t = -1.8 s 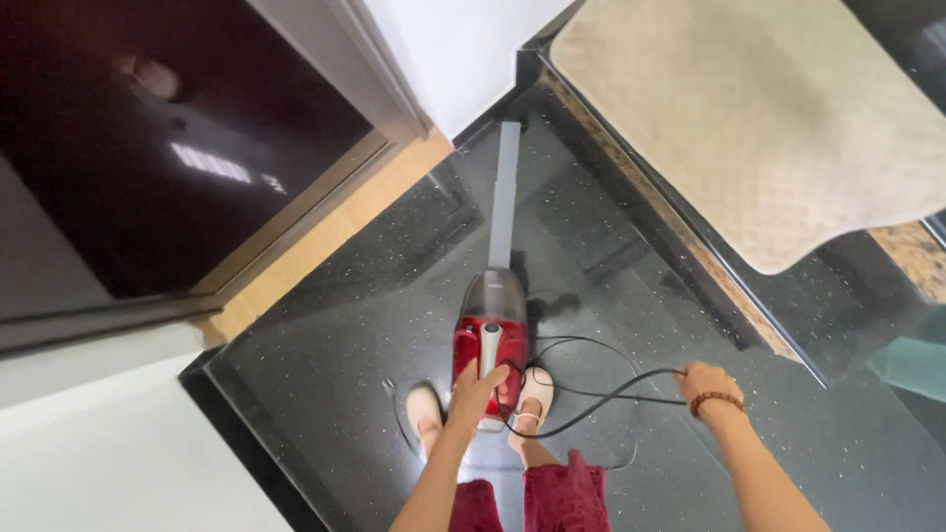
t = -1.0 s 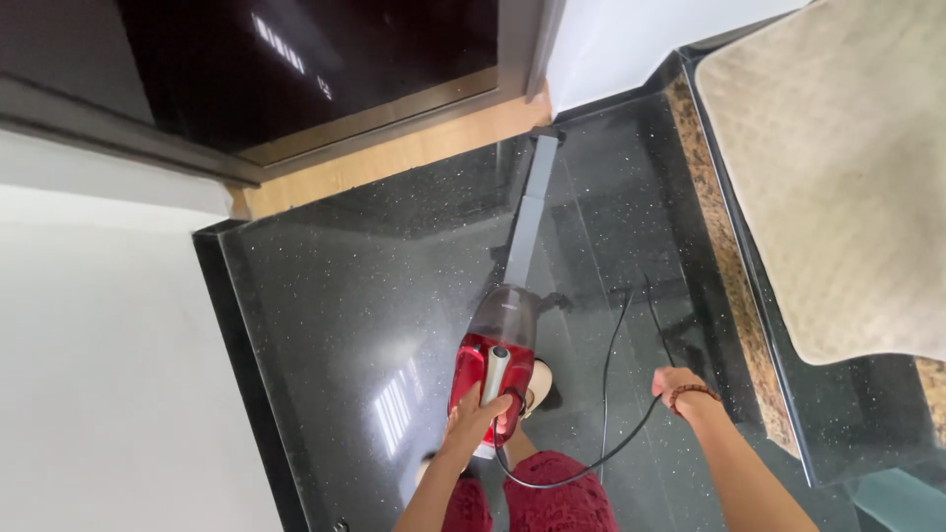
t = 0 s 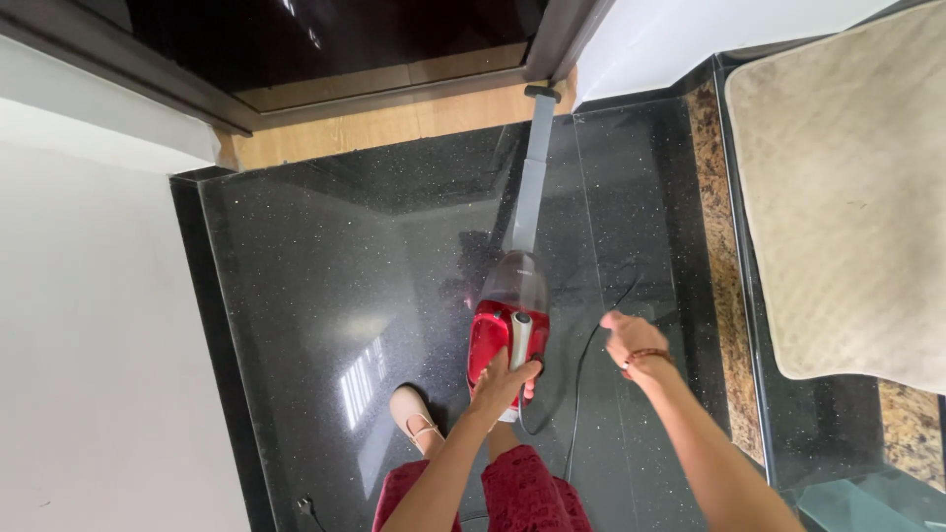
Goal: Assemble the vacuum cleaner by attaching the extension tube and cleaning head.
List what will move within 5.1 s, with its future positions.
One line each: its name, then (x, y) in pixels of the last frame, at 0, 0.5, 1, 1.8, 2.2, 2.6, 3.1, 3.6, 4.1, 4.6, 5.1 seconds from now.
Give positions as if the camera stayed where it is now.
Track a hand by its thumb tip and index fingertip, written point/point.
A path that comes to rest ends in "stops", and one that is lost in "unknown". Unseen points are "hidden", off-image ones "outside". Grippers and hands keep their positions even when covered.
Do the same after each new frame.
red vacuum cleaner with grey tube: (513, 303) (525, 310) (518, 315) (464, 337) (500, 327) (453, 341) (351, 376) (293, 394) (259, 426) (294, 420) (371, 414)
left hand: (537, 363)/(526, 365) (568, 382)/(549, 373) (545, 427)/(521, 377) (430, 467)/(423, 439) (469, 455)/(456, 419) (481, 444)/(450, 409) (400, 459)/(373, 437) (342, 472)/(323, 455) (313, 497)/(301, 486) (339, 503)/(327, 491) (406, 509)/(394, 496)
right hand: (612, 331)/(606, 327) (523, 337)/(557, 321) (524, 339)/(546, 316) (468, 352)/(494, 333) (503, 340)/(525, 321) (467, 347)/(490, 322) (368, 383)/(391, 349) (303, 404)/(331, 364) (264, 442)/(289, 395) (301, 436)/(330, 395) (379, 431)/(409, 401)

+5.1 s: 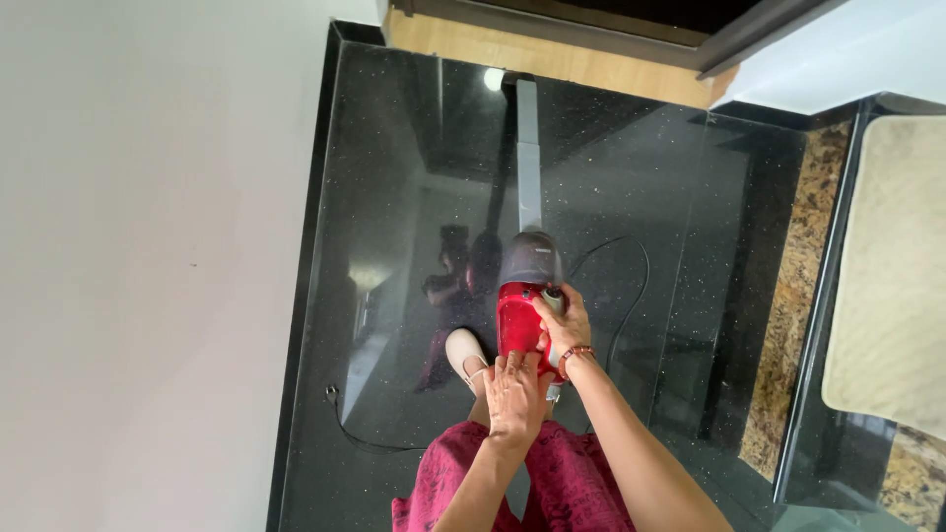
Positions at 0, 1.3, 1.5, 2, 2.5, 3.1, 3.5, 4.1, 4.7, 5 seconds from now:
red vacuum cleaner with grey tube: (529, 282) (758, 346) (759, 348) (720, 334) (640, 319) (525, 317) (481, 329) (430, 275) (400, 249) (406, 287)
left hand: (550, 374)/(536, 362) (745, 421)/(735, 401) (746, 421)/(735, 401) (710, 414)/(698, 395) (648, 409)/(635, 391) (560, 412)/(539, 395) (527, 420)/(502, 401) (475, 354)/(459, 349) (442, 319)/(428, 315) (452, 359)/(436, 355)
right hand: (535, 299)/(557, 286) (754, 356)/(759, 358) (754, 358)/(760, 363) (717, 345)/(726, 344) (644, 332)/(656, 323) (532, 337)/(555, 314) (486, 351)/(508, 319) (436, 289)/(462, 259) (408, 259)/(432, 233) (414, 303)/(439, 269)

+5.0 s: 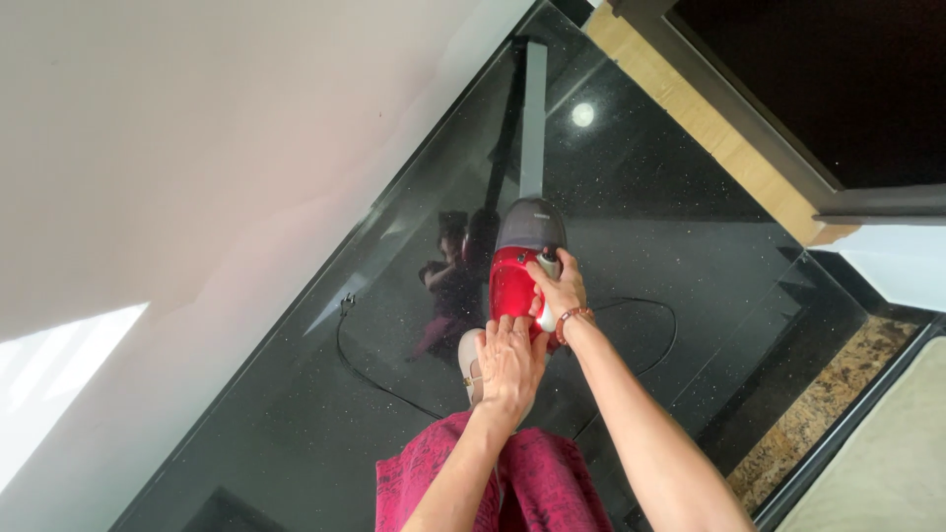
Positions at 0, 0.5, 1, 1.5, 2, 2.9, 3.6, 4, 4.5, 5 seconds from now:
red vacuum cleaner with grey tube: (529, 248) (521, 301) (523, 289) (556, 240) (529, 293) (650, 323) (632, 334) (601, 288) (559, 226) (519, 271)
left hand: (542, 336)/(526, 324) (540, 394)/(523, 376) (529, 380)/(512, 364) (551, 328)/(535, 312) (529, 385)/(511, 375) (626, 411)/(616, 389) (627, 432)/(609, 407) (596, 382)/(581, 362) (562, 319)/(544, 298) (532, 367)/(506, 346)
right hand: (528, 266)/(557, 250) (520, 317)/(545, 295) (518, 305)/(546, 290) (552, 251)/(578, 249) (520, 316)/(551, 306) (639, 338)/(661, 336) (621, 356)/(647, 340) (589, 309)/(615, 293) (545, 246)/(577, 234) (507, 296)/(539, 277)

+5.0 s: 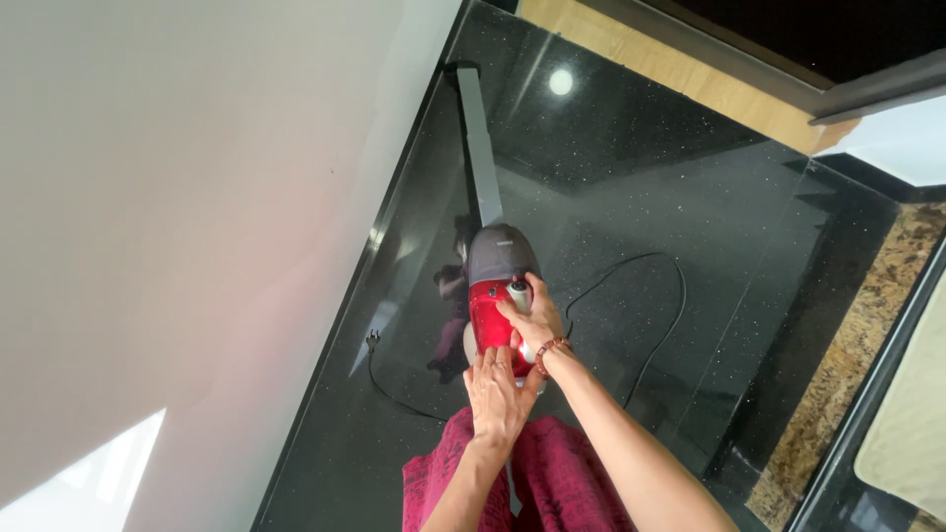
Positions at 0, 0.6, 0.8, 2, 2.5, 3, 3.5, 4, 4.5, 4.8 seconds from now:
red vacuum cleaner with grey tube: (504, 278) (521, 338) (518, 350) (423, 478) (495, 439) (536, 440) (552, 454) (603, 375) (635, 286) (642, 303)
left hand: (540, 367)/(511, 353) (555, 428)/(528, 410) (552, 439)/(523, 420) outside (496, 520)/(479, 491) (535, 507)/(507, 470) (554, 516)/(524, 491) (608, 427)/(582, 423) (641, 333)/(605, 328) (649, 352)/(615, 350)
right hand: (499, 304)/(528, 276) (511, 362)/(537, 327) (507, 374)/(532, 339) (408, 504)/(444, 468) (483, 452)/(513, 428) (539, 483)/(560, 456) outside/(584, 519) (664, 474)/(660, 458) (698, 403)/(692, 388) (699, 413)/(694, 399)

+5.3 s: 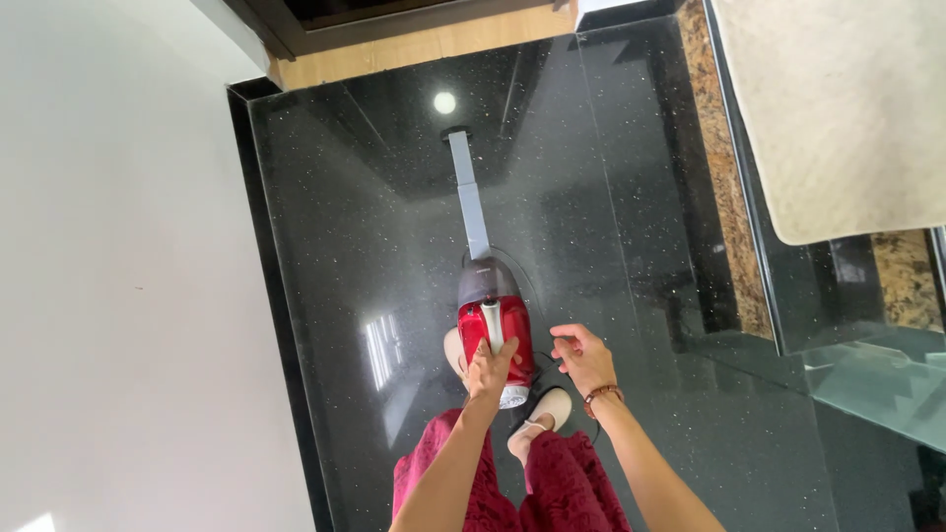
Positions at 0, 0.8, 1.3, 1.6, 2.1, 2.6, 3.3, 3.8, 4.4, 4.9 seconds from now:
red vacuum cleaner with grey tube: (491, 300) (564, 323) (535, 227) (536, 194) (572, 230) (644, 296) (677, 294) (661, 211) (688, 237) (772, 344)
left hand: (513, 340)/(501, 351) (586, 364)/(567, 367) (560, 259)/(545, 277) (558, 224)/(536, 240) (597, 268)/(571, 278) (675, 339)/(643, 344) (700, 349)/(666, 335) (703, 269)/(664, 246) (747, 316)/(698, 283) (784, 424)/(771, 401)
right hand: (560, 341)/(555, 332) (626, 352)/(620, 343) (604, 271)/(597, 265) (604, 239)/(598, 235) (652, 281)/(646, 275) (704, 336)/(697, 326) (699, 320)/(707, 313) (669, 234)/(692, 208) (700, 264)/(711, 240) (778, 381)/(789, 354)

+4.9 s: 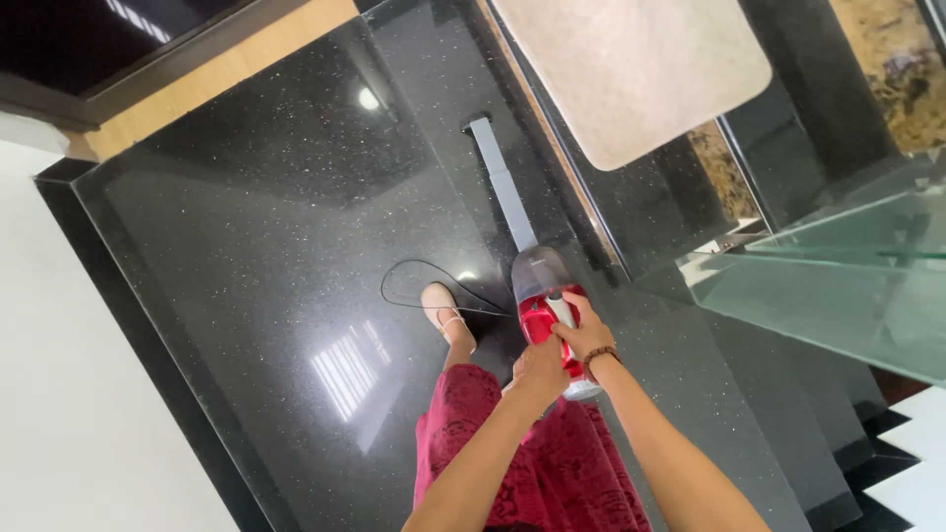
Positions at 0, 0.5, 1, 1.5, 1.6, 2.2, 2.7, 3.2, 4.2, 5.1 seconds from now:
red vacuum cleaner with grey tube: (545, 291) (598, 294) (555, 190) (546, 157) (552, 172) (626, 326) (657, 395) (686, 442) (689, 475) (551, 308)
left hand: (562, 368)/(553, 347) (594, 361)/(595, 339) (549, 242)/(550, 208) (545, 220)/(542, 173) (553, 231)/(552, 185) (619, 365)/(618, 319) (638, 414)/(637, 366) (683, 450)/(681, 401) (681, 490)/(672, 441) (598, 365)/(586, 345)
right hand: (554, 326)/(569, 295) (609, 330)/(618, 300) (564, 220)/(573, 198) (555, 186)/(566, 162) (559, 200)/(572, 179) (628, 355)/(640, 329) (664, 425)/(673, 398) (697, 470)/(706, 439) (706, 501)/(708, 462) (572, 322)/(582, 291)

